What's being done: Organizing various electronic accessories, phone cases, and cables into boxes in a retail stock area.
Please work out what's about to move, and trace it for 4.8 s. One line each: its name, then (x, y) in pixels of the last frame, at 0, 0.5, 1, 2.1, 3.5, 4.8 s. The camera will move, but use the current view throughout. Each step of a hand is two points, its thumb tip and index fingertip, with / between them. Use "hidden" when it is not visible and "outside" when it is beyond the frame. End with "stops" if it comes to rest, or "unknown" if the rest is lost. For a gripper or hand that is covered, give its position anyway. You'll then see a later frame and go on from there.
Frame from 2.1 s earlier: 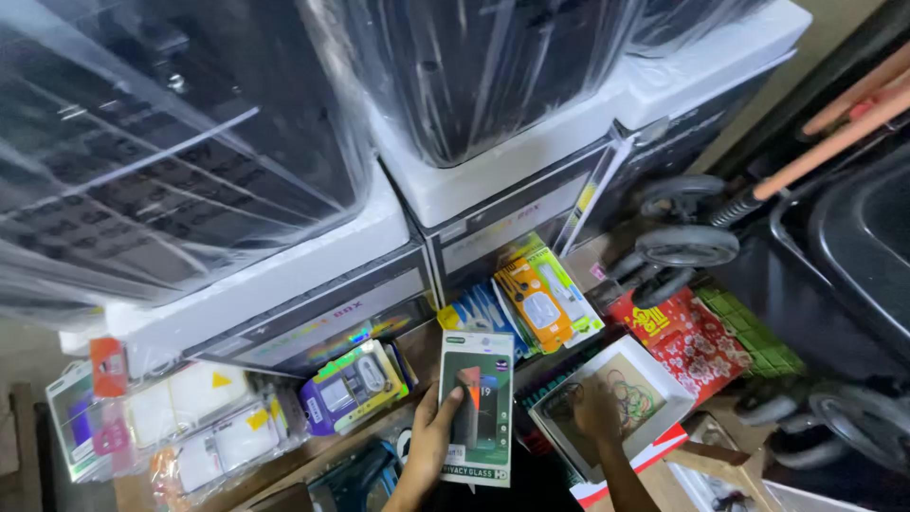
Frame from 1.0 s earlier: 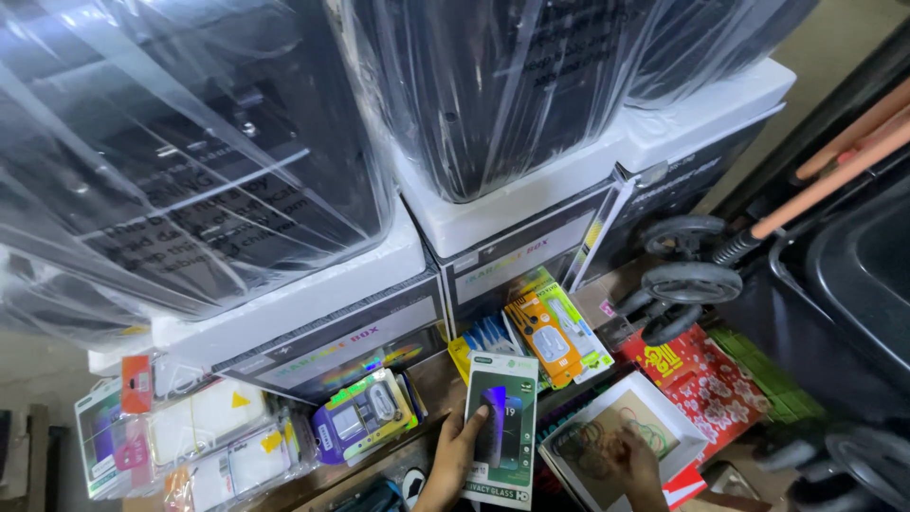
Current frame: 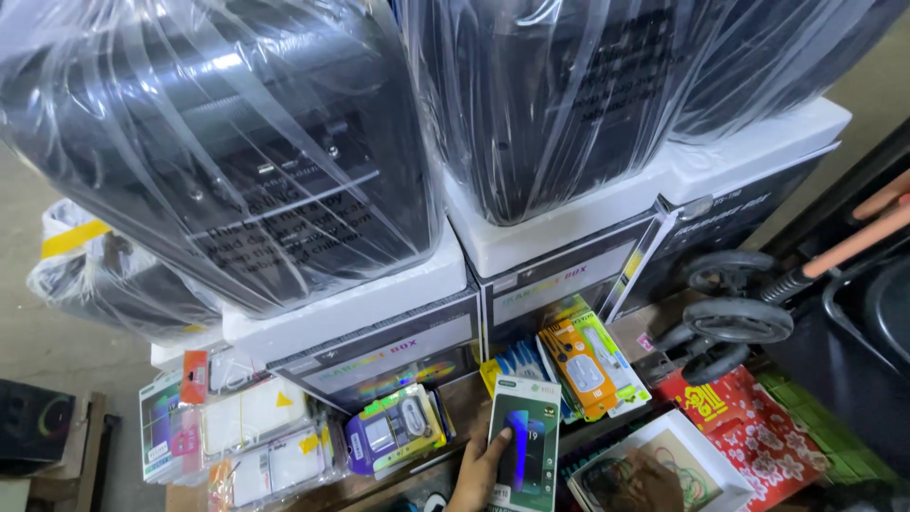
privacy glass screen protector packs: (522, 448) (522, 445) (522, 441) (544, 442) (490, 451) (359, 402)
orange rubber band: hidden hidden hidden (598, 434) (476, 456) (350, 418)
left hand: (506, 431)/(508, 415) (507, 432)/(499, 406) (506, 424)/(505, 408) (528, 433)/(529, 417) (493, 438)/(477, 402) (332, 409)/(338, 393)
right hand: (636, 463)/(632, 443) (634, 451)/(628, 443) (647, 445)/(641, 441) (600, 423)/(603, 390) (502, 495)/(465, 427) (398, 412)/(400, 335)

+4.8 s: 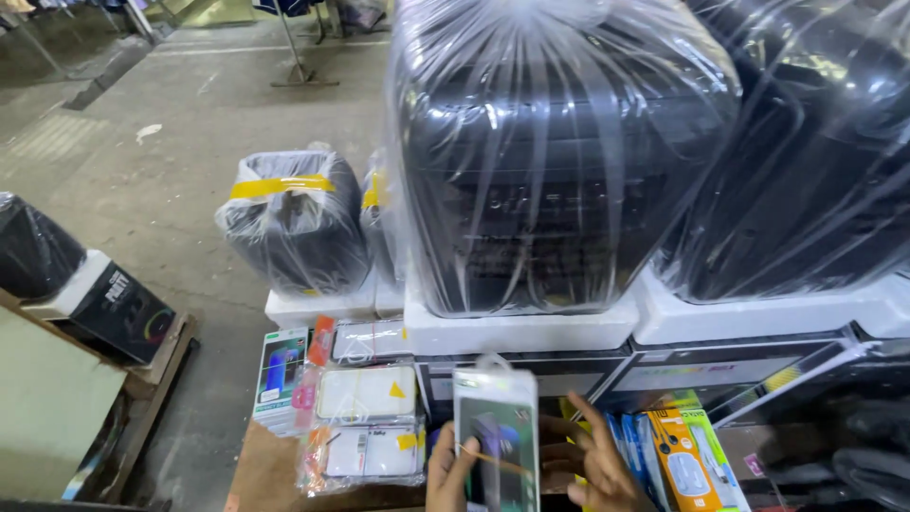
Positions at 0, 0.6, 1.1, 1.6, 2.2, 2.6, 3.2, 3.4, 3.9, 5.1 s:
privacy glass screen protector packs: (498, 444) (504, 442) (413, 439) (250, 371) (289, 354) (283, 364) (297, 351) stops
bundle of blue Vivo cable packets: (636, 455) (636, 455) (636, 455) (636, 455) (636, 455) (636, 455) (636, 455) (636, 455) (636, 455) (658, 509)
orange rubber band: (500, 464) (505, 459) (403, 437) (243, 368) (281, 351) (279, 363) (293, 352) hidden hidden hidden
left hand: (475, 441)/(480, 424) (478, 436)/(475, 421) (380, 450)/(392, 429) (225, 374)/(234, 379) (268, 354)/(261, 356) (267, 359)/(248, 356) (407, 403)/(405, 391) (468, 414)/(471, 404) (627, 435)/(632, 434) (662, 509)/(653, 494)
right hand: (570, 490)/(569, 397) (509, 465)/(519, 418) (463, 463)/(459, 423) (476, 456)/(470, 444) (481, 469)/(476, 459) unknown

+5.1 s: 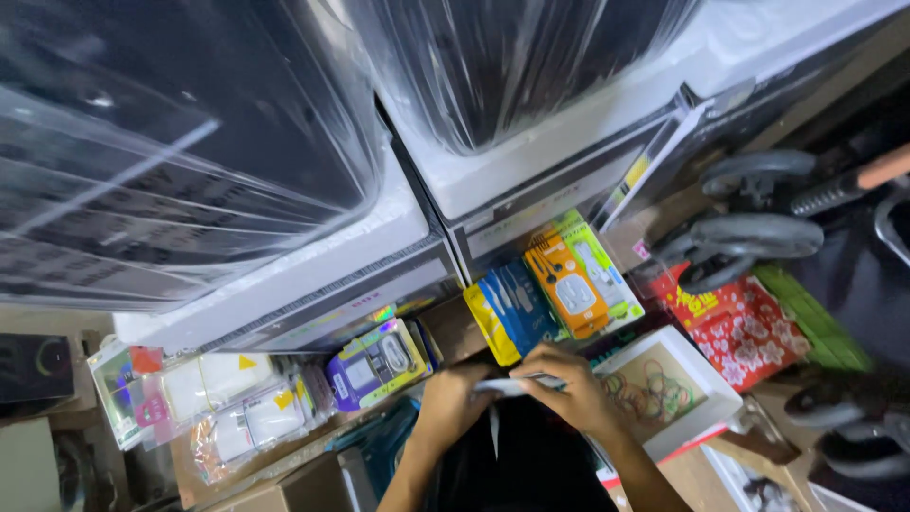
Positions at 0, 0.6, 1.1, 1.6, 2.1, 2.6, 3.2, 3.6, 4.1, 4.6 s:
bundle of blue Vivo cable packets: (505, 387) (454, 397) (469, 409) (482, 418) (477, 416) (505, 376) (496, 406) (492, 414) (498, 418) (506, 415)
left hand: (496, 397)/(488, 385) (433, 426)/(422, 403) (449, 428)/(441, 413) (460, 461)/(454, 445) (454, 449)/(443, 430) (508, 464)/(495, 397) (473, 437)/(421, 371) (473, 422)/(441, 365) (496, 433)/(489, 404) (509, 434)/(497, 398)
right hand: (525, 379)/(518, 372) (504, 350)/(519, 320) (520, 333)/(526, 327) (497, 411)/(492, 401) (502, 434)/(508, 380) (527, 403)/(517, 372) (522, 406)/(498, 400) (514, 415)/(500, 395) (590, 387)/(584, 381) (596, 419)/(599, 401)

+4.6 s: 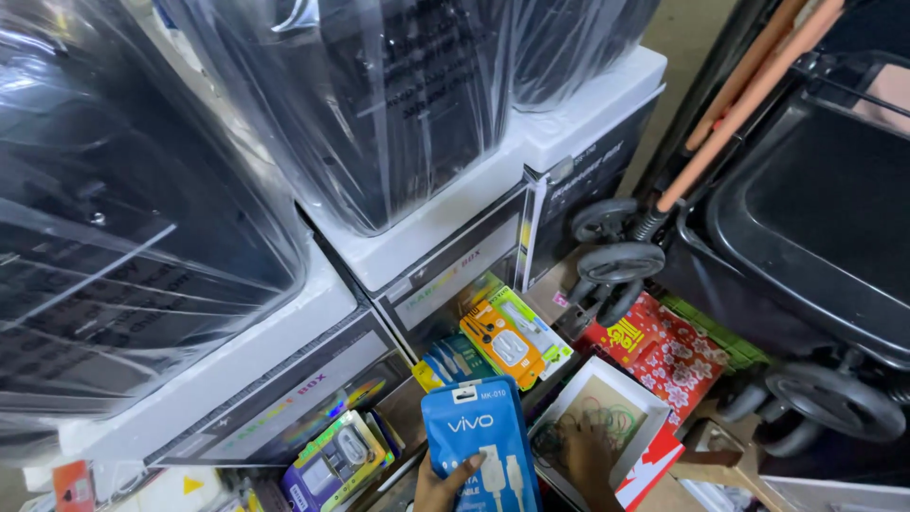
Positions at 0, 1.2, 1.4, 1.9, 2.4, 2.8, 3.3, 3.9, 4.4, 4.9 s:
bundle of blue Vivo cable packets: (479, 451) (497, 452) (503, 454) (527, 471) (506, 485) (408, 440) (323, 473) outside (114, 493) (163, 455)
green rubber band: hidden (578, 425) hidden hidden hidden (419, 437) (330, 459) outside (110, 487) (161, 448)
left hand: (477, 456)/(463, 432) (493, 458)/(481, 428) (500, 467)/(488, 430) (514, 498)/(505, 447) (500, 495)/(478, 438) (416, 444)/(393, 420) (314, 479)/(296, 460) outside (95, 506)/(84, 501) (146, 462)/(120, 469)
right hand: (567, 438)/(564, 420) (590, 409)/(570, 396) (546, 432)/(532, 386) (508, 483)/(464, 417) (501, 501)/(435, 454) (454, 426)/(444, 348) (361, 468)/(354, 414) outside/(256, 505) (313, 481)/(305, 482) (362, 450)/(355, 448)

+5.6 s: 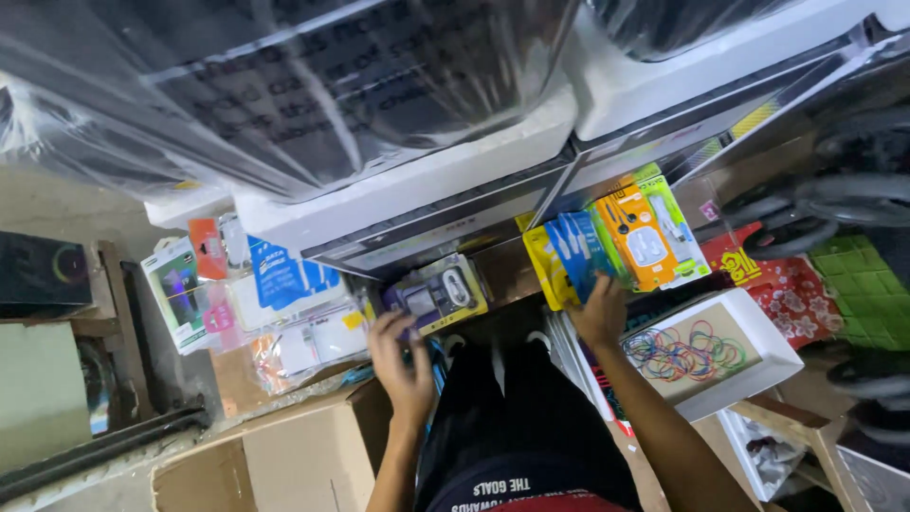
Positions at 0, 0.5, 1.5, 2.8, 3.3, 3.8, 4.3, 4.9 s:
bundle of blue Vivo cable packets: (576, 252) (576, 252) (603, 259) hidden hidden (507, 331) (583, 323) (592, 340)
left hand: (413, 332)/(408, 320) (507, 331)/(511, 320) (546, 306)/(549, 288) unknown
right hand: (566, 297)/(597, 271) (575, 282)/(592, 266) (622, 273)/(632, 263) (549, 292)/(580, 251) (547, 300)/(577, 254) (591, 299)/(604, 274) (672, 346)/(648, 329) (703, 327)/(692, 299)

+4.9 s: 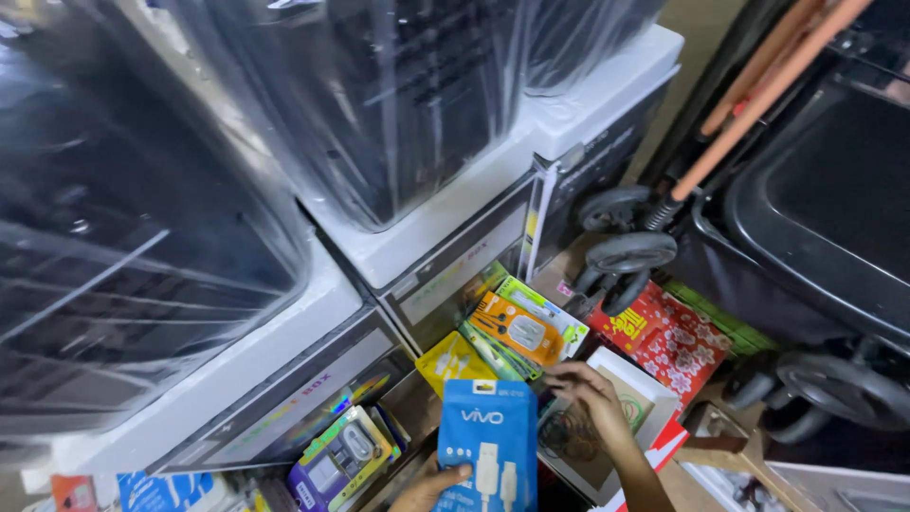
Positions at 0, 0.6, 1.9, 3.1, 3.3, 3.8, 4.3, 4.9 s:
bundle of blue Vivo cable packets: (486, 449) (483, 453) (489, 475) (448, 506) (446, 510) outside outside outside
left hand: (469, 468)/(477, 438) (470, 457)/(472, 441) (482, 494)/(484, 469) (390, 498)/(387, 506) outside outside outside outside
right hand: (570, 399)/(550, 378) (583, 422)/(587, 410) (531, 419)/(514, 373) (458, 487)/(409, 438) (464, 498)/(402, 436) (395, 495)/(374, 437) outside/(364, 462) (359, 466)/(352, 454)

